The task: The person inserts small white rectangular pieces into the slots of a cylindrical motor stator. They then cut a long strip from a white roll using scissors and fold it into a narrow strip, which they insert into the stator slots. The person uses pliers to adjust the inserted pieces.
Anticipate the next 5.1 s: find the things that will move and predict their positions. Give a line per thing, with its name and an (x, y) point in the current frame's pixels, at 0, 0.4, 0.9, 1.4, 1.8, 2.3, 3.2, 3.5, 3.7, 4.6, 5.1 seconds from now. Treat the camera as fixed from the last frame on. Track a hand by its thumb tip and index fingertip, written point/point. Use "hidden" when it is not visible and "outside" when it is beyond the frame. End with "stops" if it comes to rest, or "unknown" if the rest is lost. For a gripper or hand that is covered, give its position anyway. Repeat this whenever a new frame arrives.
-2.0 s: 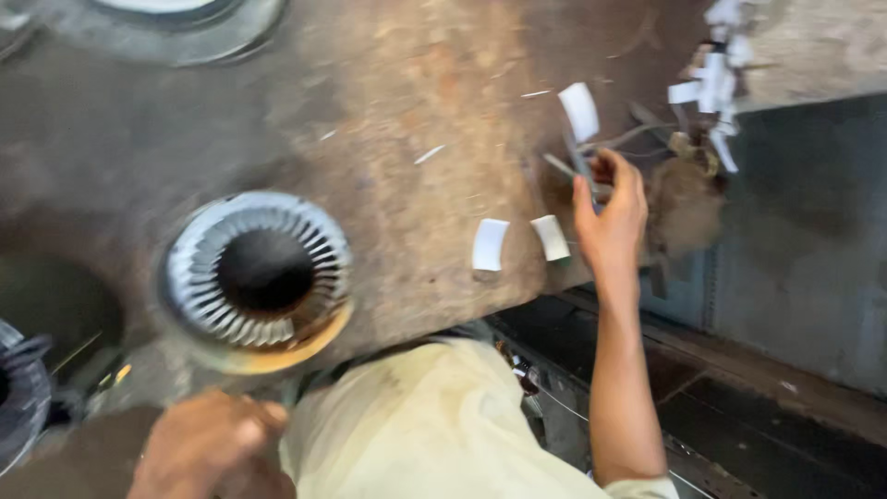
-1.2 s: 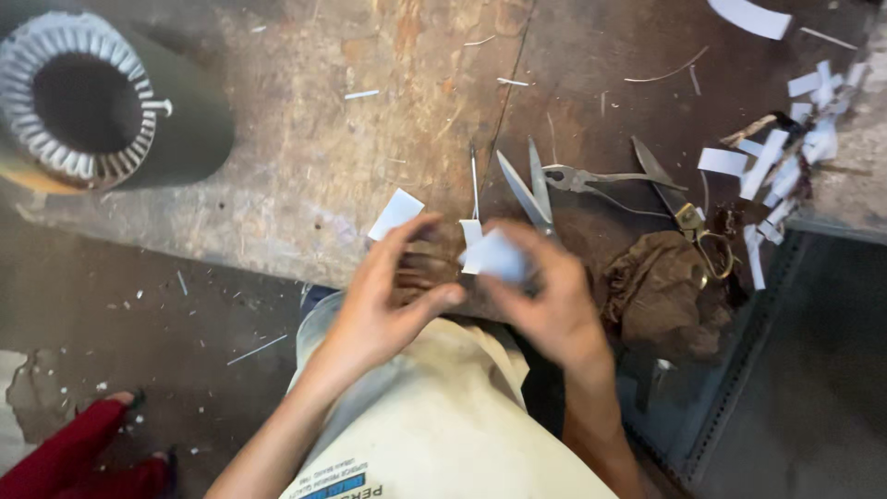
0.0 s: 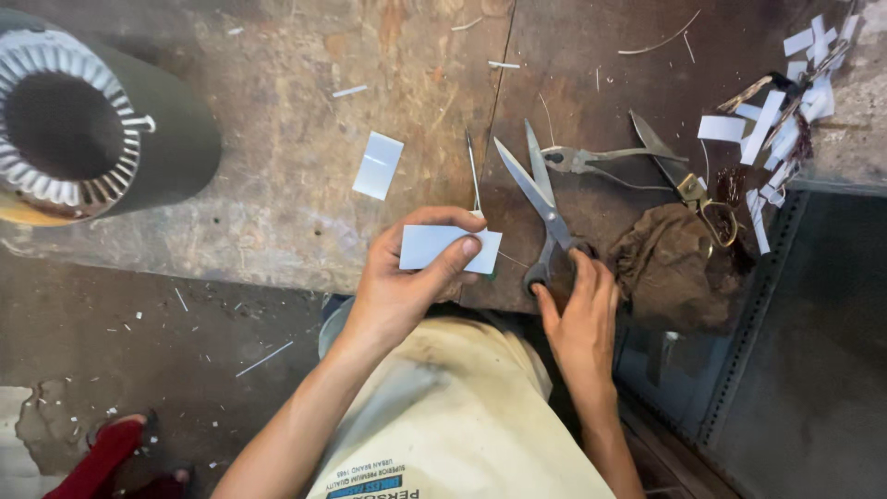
small white rectangular plastic piece: (449, 249) (482, 212) (516, 232) (520, 248) (519, 248) (514, 246) (508, 296) (565, 297) (636, 299) (600, 340) (566, 212)
silver scissors with dark handles: (554, 225) (555, 249) (530, 347) (536, 334) (538, 337) (531, 337) (619, 280) (619, 278) (689, 304) (638, 325) (625, 203)
left hand: (473, 249)/(477, 226) (523, 220)/(519, 183) (566, 249)/(567, 198) (563, 258)/(567, 226) (559, 259)/(563, 230) (560, 258)/(559, 232) (525, 324)/(530, 240) (521, 313)/(529, 252) (485, 281)/(492, 227) (635, 358)/(650, 357) (610, 208)/(598, 196)
right hand: (541, 280)/(574, 252) (543, 320)/(538, 298) (487, 431)/(490, 398) (482, 413)/(487, 371) (479, 407)/(485, 368) (474, 397)/(481, 361) (559, 313)/(575, 286) (583, 312)/(601, 303) (642, 316)/(663, 316) (577, 357)/(629, 337) (775, 330)/(766, 316)

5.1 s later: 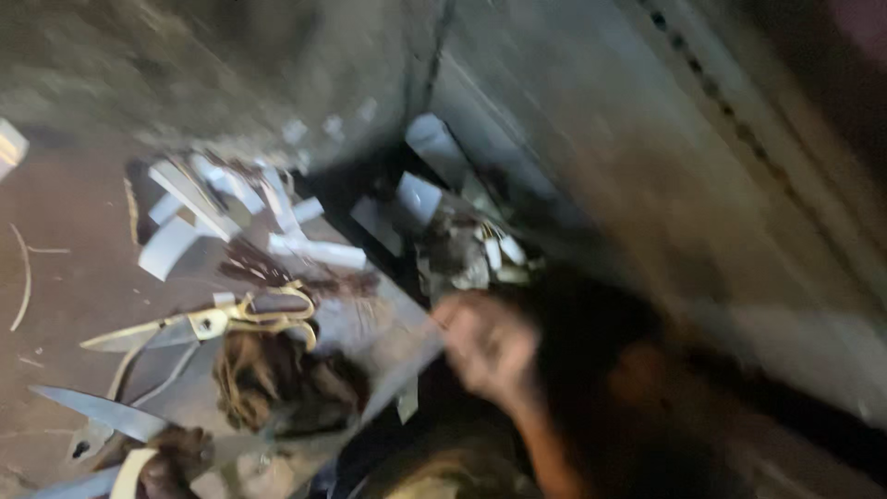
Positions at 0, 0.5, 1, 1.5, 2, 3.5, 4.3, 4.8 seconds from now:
small white rectangular plastic piece: (132, 474) (137, 494) outside outside outside outside (244, 463) (209, 471)
silver scissors with dark handles: (139, 432) outside outside stops
roll of white plastic sheet: (441, 152) (430, 144) (614, 156) (387, 379) outside (118, 314) (170, 363) (125, 436)
right hand: (445, 312)/(436, 299) (411, 142)/(413, 132) (571, 248)/(585, 214) outside outside (97, 369)/(23, 299) (220, 482)/(211, 445) (184, 484)/(175, 451)

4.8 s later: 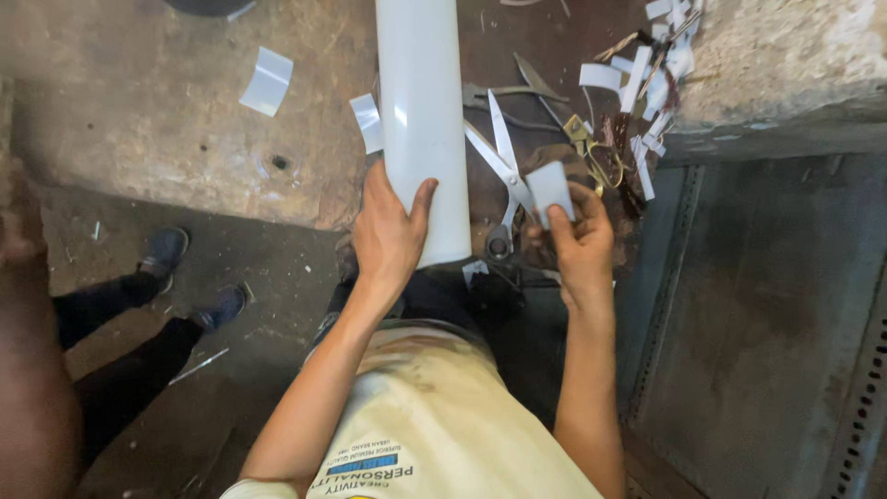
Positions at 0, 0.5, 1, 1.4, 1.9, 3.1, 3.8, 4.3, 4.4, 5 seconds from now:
small white rectangular plastic piece: (549, 191) (459, 199) (455, 217) (495, 236) (457, 241) (436, 261) (429, 256) (428, 232) (425, 231) (427, 241)
silver scissors with dark handles: (514, 182) (514, 182) (514, 182) (514, 182) (514, 182) (524, 219) (630, 263) (520, 390) (487, 408) (428, 355)
roll of white plastic sheet: (423, 111) (434, 126) (449, 128) (472, 117) (468, 142) (464, 194) (457, 205) (456, 199) (456, 197) (452, 208)
left hand: (443, 165)/(393, 137) (435, 164)/(394, 158) (455, 160)/(434, 122) (500, 193)/(441, 130) (417, 167)/(410, 155) (440, 251)/(443, 244) (437, 249)/(437, 245) (437, 226)/(437, 219) (435, 226)/(436, 219) (438, 235)/(440, 230)
right hand: (535, 180)/(537, 161) (449, 172)/(452, 156) (441, 187)/(443, 177) (486, 209)/(483, 195) (479, 234)/(479, 218) (539, 250)/(555, 220) (658, 312)/(674, 295) (462, 481)/(462, 395) (433, 487)/(429, 443) (389, 448)/(380, 427)

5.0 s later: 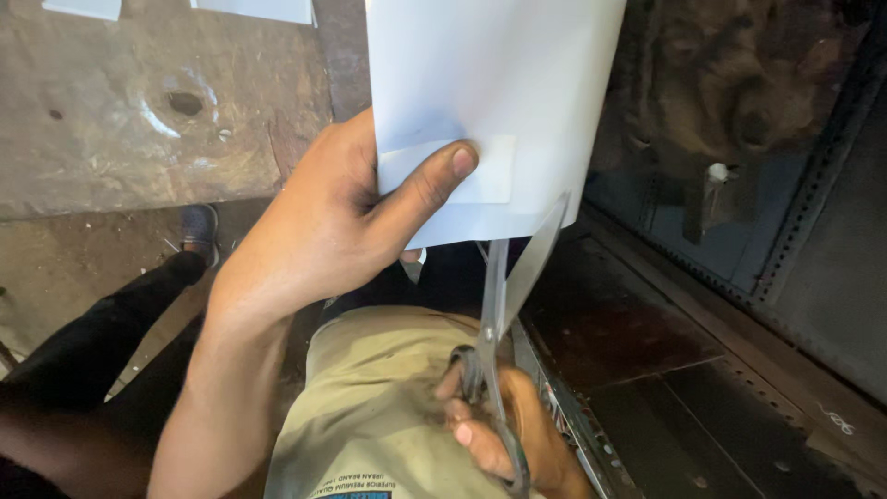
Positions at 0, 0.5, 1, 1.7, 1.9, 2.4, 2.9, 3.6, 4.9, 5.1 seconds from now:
small white rectangular plastic piece: (452, 172) (439, 138) (433, 186) (418, 194) (412, 192) (404, 195) (412, 210) (432, 53) (399, 149) (399, 164)
silver scissors with dark handles: (489, 334) (482, 378) (480, 323) (465, 321) (463, 319) (457, 319) (465, 306) (475, 277) (459, 302) (463, 279)
roll of white plastic sheet: (488, 97) (472, 69) (459, 90) (443, 97) (437, 92) (430, 90) (437, 99) outside (428, 72) (430, 76)
left hand: (469, 160)/(472, 142) (451, 120)/(453, 108) (451, 175)/(451, 164) (433, 184)/(430, 173) (428, 183)/(431, 173) (418, 187)/(423, 182) (427, 203)/(426, 200) (460, 31)/outside (414, 146)/(410, 137) (416, 163)/(409, 166)
right hand: (460, 437)/(447, 395) (491, 473)/(464, 443) (448, 432)/(438, 394) (431, 408)/(434, 381) (429, 407)/(433, 382) (428, 411)/(428, 390) (427, 394)/(430, 376) (432, 360)/(434, 350) (419, 393)/(421, 369) (414, 380)/(420, 368)

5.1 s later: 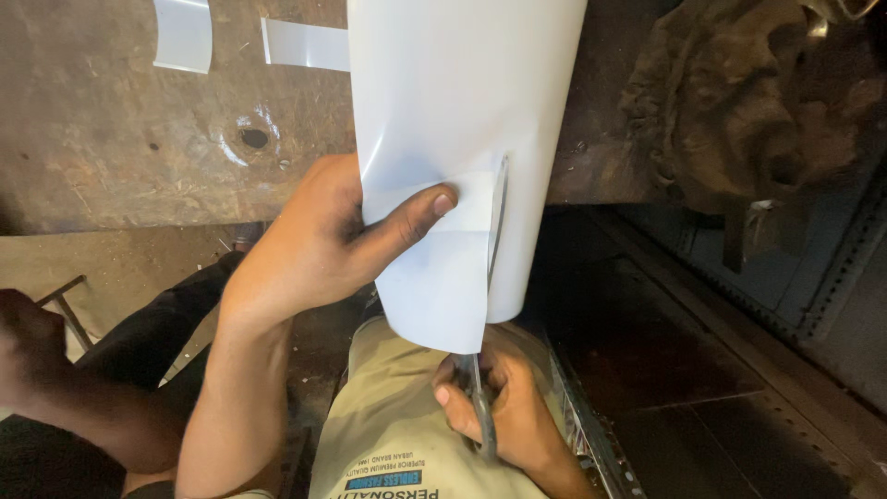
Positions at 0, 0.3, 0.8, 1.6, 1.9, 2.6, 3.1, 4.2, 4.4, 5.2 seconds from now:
small white rectangular plastic piece: (432, 204) (435, 227) (423, 257) (427, 134) (422, 145) (397, 151) (386, 156) (374, 183) (367, 136) (358, 161)
silver scissors with dark handles: (488, 305) (494, 291) (492, 319) (475, 282) (468, 291) (454, 304) (447, 305) (462, 287) stops
roll of white plastic sheet: (464, 128) (462, 144) (449, 143) (465, 73) (455, 105) (426, 132) (414, 136) (395, 143) (397, 116) (390, 147)
left hand: (448, 204)/(441, 204) (449, 229)/(446, 224) (428, 256)/(440, 239) (446, 128)/(442, 80) (439, 137)/(434, 102) (414, 145)/(408, 128) (404, 154)/(398, 140) (381, 168)/(393, 140) (371, 125)/(376, 95) (363, 151)/(369, 133)
right hand: (438, 394)/(445, 382) (447, 389)/(448, 357) (467, 442)/(436, 392) (437, 372)/(437, 328) (432, 384)/(425, 341) (423, 411)/(421, 339) (412, 407)/(417, 352) (432, 387)/(432, 346) (427, 392)/(426, 354) (430, 397)/(431, 358)

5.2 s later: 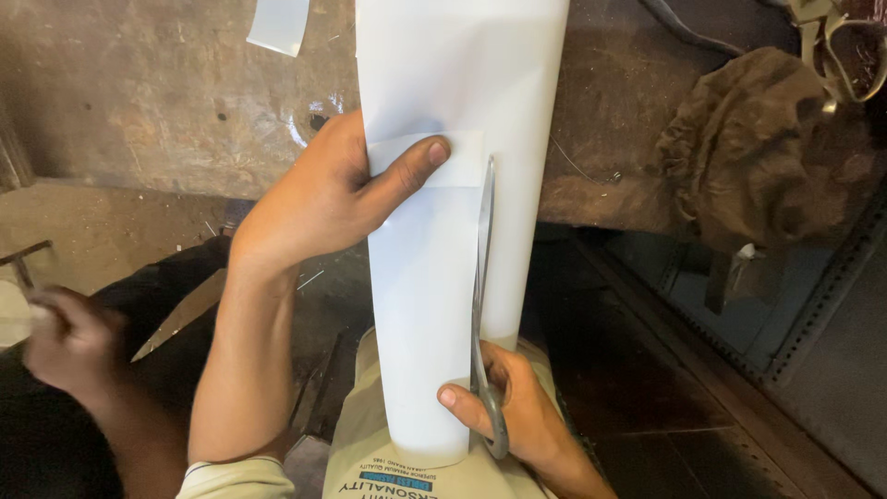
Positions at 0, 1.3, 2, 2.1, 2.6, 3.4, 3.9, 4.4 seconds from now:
small white rectangular plastic piece: (430, 161) (422, 89) (420, 114) (423, 116) (424, 130) (432, 17) (434, 34) (432, 40)
silver scissors with dark handles: (478, 298) (486, 269) (484, 276) (483, 271) (483, 251) (496, 219) (493, 227) (491, 225)
roll of white plastic sheet: (462, 152) (464, 80) (462, 95) (464, 97) (458, 98) (467, 88) stops
left hand: (441, 153)/(441, 137) (430, 82)/(436, 70) (439, 107)/(438, 94) (440, 109)/(438, 102) (440, 119)/(435, 115) (451, 2)/outside (454, 10)/(459, 5) (452, 25)/(458, 22)
right hand: (446, 394)/(441, 359) (448, 359)/(443, 325) (443, 366)/(442, 328) (442, 364)/(441, 330) (440, 342)/(442, 310) (452, 316)/(448, 285) (452, 322)/(447, 294) (452, 326)/(447, 290)

